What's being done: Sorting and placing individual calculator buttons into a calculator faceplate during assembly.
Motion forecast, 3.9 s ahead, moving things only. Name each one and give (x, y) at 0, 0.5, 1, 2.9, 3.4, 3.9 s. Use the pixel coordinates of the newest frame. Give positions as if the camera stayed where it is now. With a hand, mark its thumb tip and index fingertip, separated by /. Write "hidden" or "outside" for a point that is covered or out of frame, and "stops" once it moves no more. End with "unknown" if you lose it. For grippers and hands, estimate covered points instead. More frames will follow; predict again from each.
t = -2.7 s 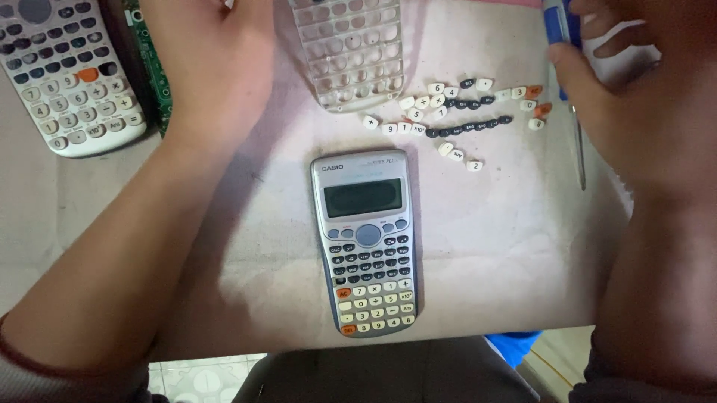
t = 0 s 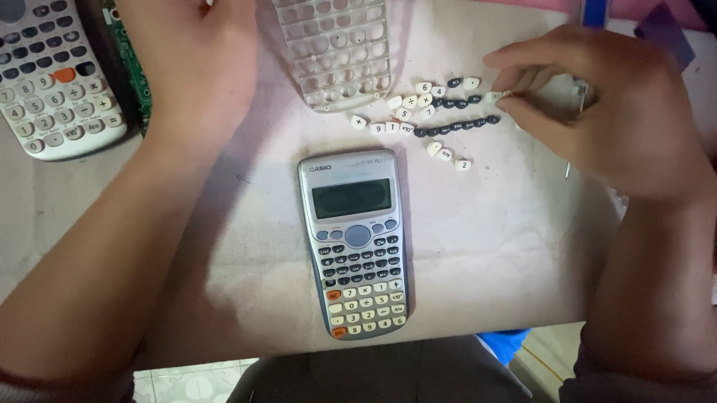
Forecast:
white minus button: (492, 97) (492, 97) (492, 97) (481, 105) (498, 83) (499, 72)
white 3 button: (505, 95) (505, 95) (505, 95) (498, 98) (510, 82) (513, 74)
right hand: (498, 96)/(498, 74) (503, 97)/(505, 45) (508, 103)/(508, 50) (485, 116)/(489, 73) (496, 84)/(503, 60) (498, 79)/(506, 52)

